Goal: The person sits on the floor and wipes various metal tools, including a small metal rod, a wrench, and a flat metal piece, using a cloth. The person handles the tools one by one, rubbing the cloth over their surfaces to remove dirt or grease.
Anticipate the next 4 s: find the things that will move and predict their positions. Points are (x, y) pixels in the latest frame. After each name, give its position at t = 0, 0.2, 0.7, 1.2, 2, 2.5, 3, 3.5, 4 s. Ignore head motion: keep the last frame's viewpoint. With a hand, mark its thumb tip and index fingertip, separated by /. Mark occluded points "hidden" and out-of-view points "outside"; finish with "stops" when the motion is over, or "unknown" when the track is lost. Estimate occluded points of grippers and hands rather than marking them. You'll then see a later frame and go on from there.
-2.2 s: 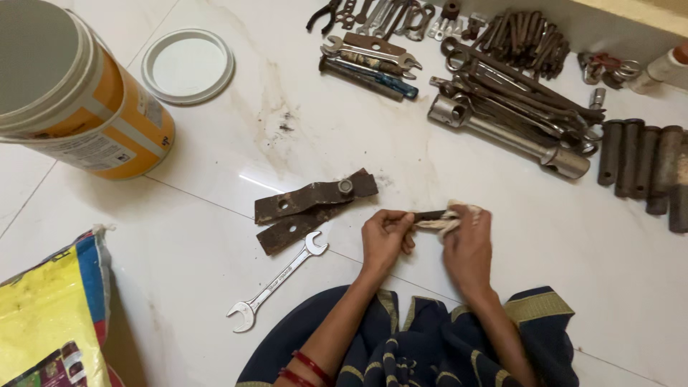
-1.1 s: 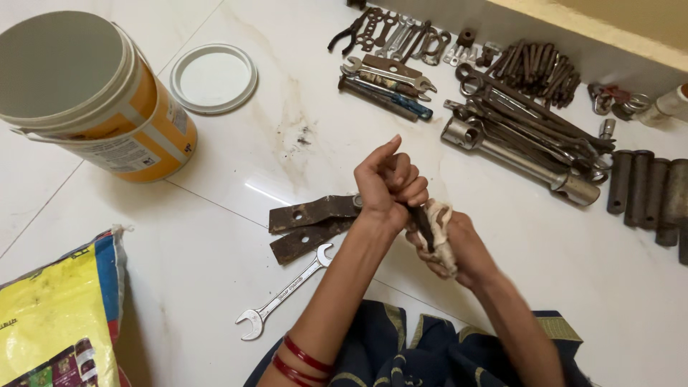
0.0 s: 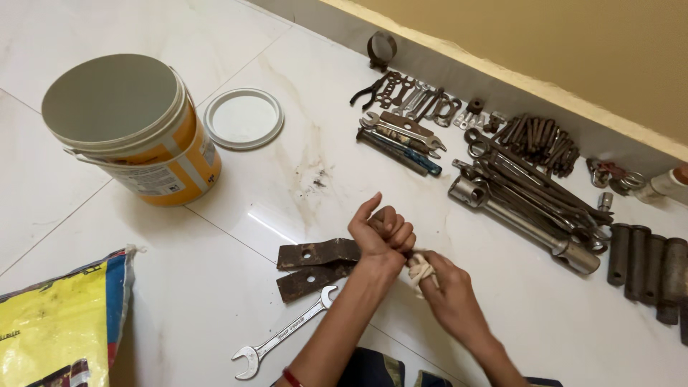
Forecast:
small dark tubular socket wrench: (405, 252) (416, 266) (413, 268) (413, 257) (461, 231) (432, 251) (425, 241) (423, 240) (423, 246)
off-white cloth rag: (420, 271) (440, 287) (429, 281) (418, 272) (461, 264) (448, 278) (433, 256) (442, 258) (452, 281)
left hand: (378, 194)/(377, 230) (371, 184)/(379, 223) (399, 189)/(405, 220) (406, 196)/(406, 221) (414, 201)/(435, 226) (446, 217)/(428, 246) (420, 205)/(413, 235) (413, 200)/(407, 233) (416, 200)/(408, 236)
right hand: (421, 270)/(413, 250) (425, 262)/(411, 272) (422, 263)/(411, 281) (429, 260)/(428, 252) (460, 240)/(452, 224) (438, 260)/(430, 248) (436, 252)/(438, 244) (438, 261)/(439, 238) (436, 242)/(427, 250)

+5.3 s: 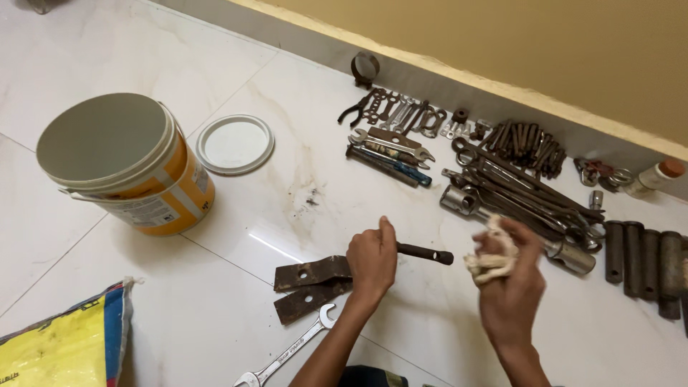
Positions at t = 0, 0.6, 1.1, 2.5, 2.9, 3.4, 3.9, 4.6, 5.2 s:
small dark tubular socket wrench: (414, 250) (396, 240) (402, 252) (409, 245) (394, 220) (426, 238) (422, 240) (418, 237) (418, 236)
off-white cloth rag: (492, 255) (444, 266) (451, 259) (415, 247) (467, 252) (433, 255) (427, 258) (430, 254) (420, 261)
left hand: (387, 218)/(388, 257) (368, 214)/(377, 254) (374, 227)/(378, 263) (394, 208)/(396, 242) (367, 203)/(374, 242) (429, 218)/(410, 232) (426, 223)/(414, 231) (412, 220)/(415, 220) (404, 213)/(407, 212)
right hand: (486, 242)/(496, 226) (452, 267)/(442, 238) (465, 265)/(457, 240) (424, 247)/(419, 217) (467, 254)/(459, 233) (436, 258)/(434, 244) (431, 264)/(433, 237) (426, 252)/(430, 247) (430, 254)/(434, 243)

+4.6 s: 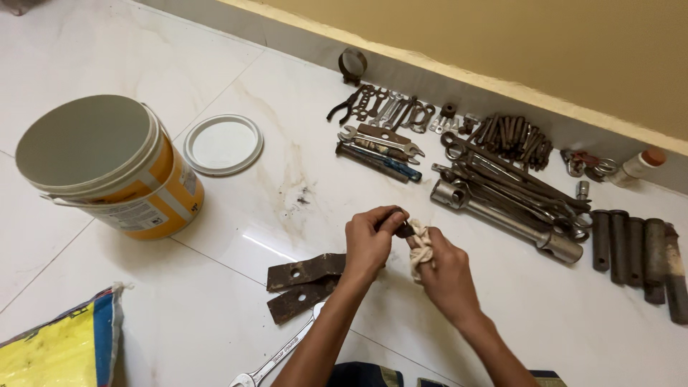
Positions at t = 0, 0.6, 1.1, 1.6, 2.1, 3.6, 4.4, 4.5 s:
small dark tubular socket wrench: (407, 232) (407, 230) (416, 232) (420, 241) (422, 229) (426, 262) (394, 244) (395, 245)
off-white cloth rag: (419, 248) (409, 256) (435, 254) (444, 294) (453, 267) (454, 302) (502, 254) (446, 237)
left hand: (400, 215)/(404, 215) (393, 208)/(396, 207) (407, 211)/(408, 206) (403, 212)/(415, 209) (402, 209)/(410, 204) (433, 269)/(439, 258) (397, 241)/(398, 229) (397, 242)/(399, 229)
right hand: (416, 246)/(419, 241) (419, 249)/(423, 237) (433, 256)/(425, 245) (427, 256)/(413, 262) (454, 238)/(434, 238) (463, 313)/(448, 277) (494, 262)/(521, 246) (446, 247)/(461, 222)

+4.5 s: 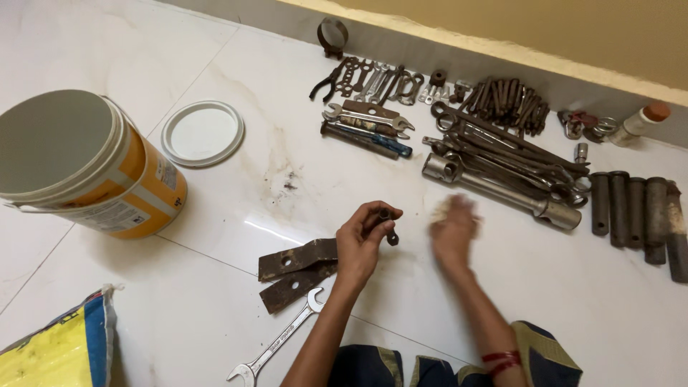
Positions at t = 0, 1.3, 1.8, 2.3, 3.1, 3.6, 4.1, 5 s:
small dark tubular socket wrench: (388, 227) (380, 218) (363, 217) (363, 217) (398, 236) (398, 250) (401, 246) (404, 242)
off-white cloth rag: (444, 214) hidden (469, 258) (438, 216) (417, 212) (417, 239) (446, 256) (423, 249)
left hand: (390, 223)/(392, 210) (379, 210)/(377, 196) (360, 209)/(360, 196) (359, 207)/(358, 194) (410, 245)/(407, 223) (401, 249)/(405, 236) (409, 250)/(409, 235) (408, 247)/(411, 231)
right hand: (445, 224)/(459, 198) (405, 230)/(388, 209) (460, 268)/(481, 247) (446, 216)/(447, 199) (418, 216)/(415, 198) (421, 244)/(424, 229) (460, 246)/(455, 233) (415, 252)/(417, 241)

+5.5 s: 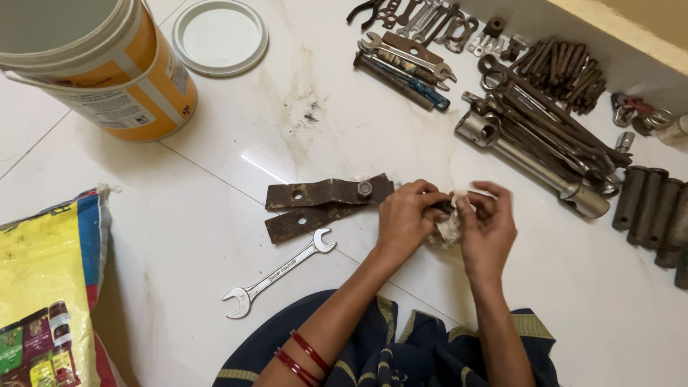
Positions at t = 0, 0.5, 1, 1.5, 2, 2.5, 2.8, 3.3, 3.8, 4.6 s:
small dark tubular socket wrench: (435, 204) (435, 202) (436, 201) (431, 201) (436, 200) (438, 208) (443, 210) (439, 206) (439, 209) (403, 178)
off-white cloth rag: (451, 221) (450, 217) (452, 229) (442, 227) (451, 180) (458, 217) (455, 259) (448, 229) (466, 256) (451, 230)
left hand: (443, 213)/(448, 196) (440, 208)/(446, 195) (439, 208)/(446, 193) (431, 204)/(441, 189) (436, 206)/(447, 192) (437, 212)/(450, 197) (439, 210)/(455, 199) (438, 208)/(451, 197) (436, 211)/(445, 204) (379, 163)/(387, 166)
right hand: (462, 199)/(470, 191) (453, 207)/(453, 197) (450, 201)/(455, 198) (449, 205)/(446, 198) (450, 209)/(449, 198) (453, 212)/(465, 207) (461, 213)/(466, 212) (459, 223)/(454, 205) (454, 209)/(460, 218) (466, 201)/(458, 193)

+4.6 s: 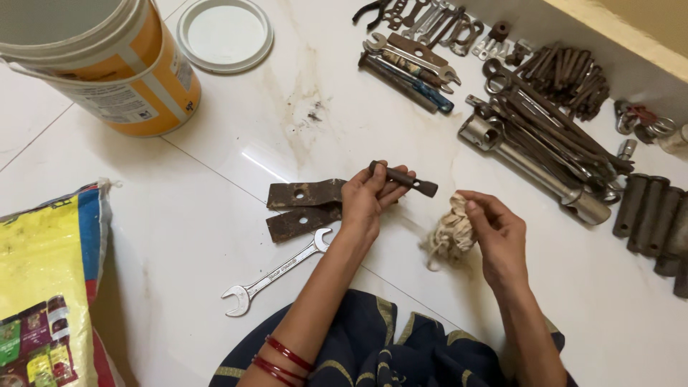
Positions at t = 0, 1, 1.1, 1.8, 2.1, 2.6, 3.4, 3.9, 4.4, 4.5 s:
small dark tubular socket wrench: (404, 178) (419, 177) (424, 174) (415, 163) (415, 164) (424, 166) (415, 164) (426, 165) stops
off-white cloth rag: (451, 232) (448, 219) (462, 213) (455, 203) (441, 231) (439, 237) (446, 220) (455, 217) (456, 219) (453, 223)
left hand: (380, 163)/(388, 167) (396, 160)/(400, 162) (402, 157)/(406, 153) (393, 146)/(396, 152) (394, 144)/(393, 155) (404, 154)/(407, 143) (396, 151)/(375, 136) (410, 156)/(409, 144) (404, 148)/(401, 150) (409, 156)/(410, 147)
right hand: (466, 203)/(458, 195) (462, 197)/(465, 189) (467, 198)/(477, 187) (460, 189)/(465, 178) (459, 185)/(468, 181) (467, 186)/(465, 183) (456, 185)/(462, 175) (469, 185)/(472, 174) (461, 192)/(473, 176) (467, 190)/(488, 167)

